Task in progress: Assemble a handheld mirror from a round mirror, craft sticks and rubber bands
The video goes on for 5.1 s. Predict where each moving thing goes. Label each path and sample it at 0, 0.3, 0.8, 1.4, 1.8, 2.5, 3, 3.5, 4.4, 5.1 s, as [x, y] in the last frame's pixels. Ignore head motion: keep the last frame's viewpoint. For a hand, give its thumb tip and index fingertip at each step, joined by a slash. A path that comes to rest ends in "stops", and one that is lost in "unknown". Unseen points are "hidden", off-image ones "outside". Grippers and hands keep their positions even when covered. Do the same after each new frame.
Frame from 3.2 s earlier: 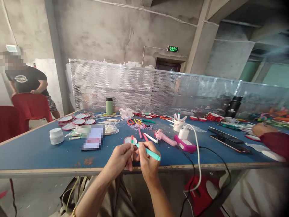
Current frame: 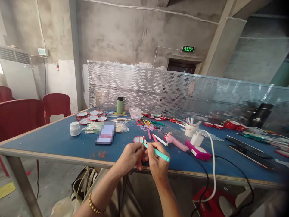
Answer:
teal marker: [158, 153] [158, 152] [158, 152] [158, 152] [158, 153] [162, 153] [190, 154] [176, 156] [161, 140] [153, 142]
left hand: [147, 148]/[144, 157] [147, 148]/[144, 157] [147, 148]/[144, 157] [147, 148]/[144, 156] [147, 148]/[144, 157] [146, 145]/[146, 153] [145, 143]/[146, 150] [145, 145]/[146, 149] [144, 145]/[143, 151] [145, 147]/[144, 152]
right hand: [149, 144]/[147, 149] [149, 143]/[148, 150] [150, 143]/[148, 150] [150, 144]/[149, 150] [149, 144]/[148, 150] [153, 142]/[151, 143] [177, 143]/[173, 143] [176, 148]/[167, 140] [161, 141]/[163, 147] [153, 142]/[157, 143]

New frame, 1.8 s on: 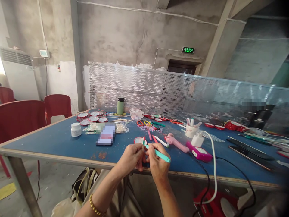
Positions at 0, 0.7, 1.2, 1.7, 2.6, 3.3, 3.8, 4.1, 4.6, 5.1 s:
teal marker: [158, 154] [162, 154] [190, 155] [177, 157] [161, 141] [153, 143] [155, 146] stops
pink marker: [149, 135] [149, 135] [149, 135] [149, 135] [149, 135] [149, 135] [147, 128] [147, 125] [178, 123] [186, 147]
left hand: [147, 149]/[144, 158] [146, 146]/[147, 154] [145, 144]/[146, 151] [146, 146]/[146, 150] [145, 146]/[143, 152] stops
right hand: [150, 144]/[148, 151] [154, 143]/[151, 144] [177, 144]/[174, 144] [176, 149]/[167, 141] [162, 142]/[164, 148] [154, 143]/[157, 144] [145, 131]/[147, 127] [144, 124]/[146, 122] [175, 122]/[173, 117] [179, 139]/[175, 145]

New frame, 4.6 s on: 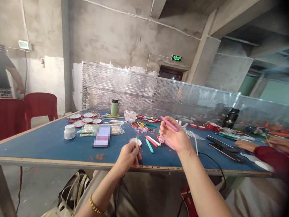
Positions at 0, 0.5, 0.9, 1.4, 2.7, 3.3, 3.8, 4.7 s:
pink marker: [170, 124] [176, 144] [151, 144] [150, 146] [150, 148] stops
left hand: [138, 149]/[140, 150] [141, 146]/[139, 152] [141, 147]/[140, 149] [142, 142]/[141, 149] stops
right hand: [167, 123]/[165, 119] [170, 138]/[167, 144] [144, 138]/[142, 139] [142, 140]/[140, 144] [141, 142]/[140, 146] stops

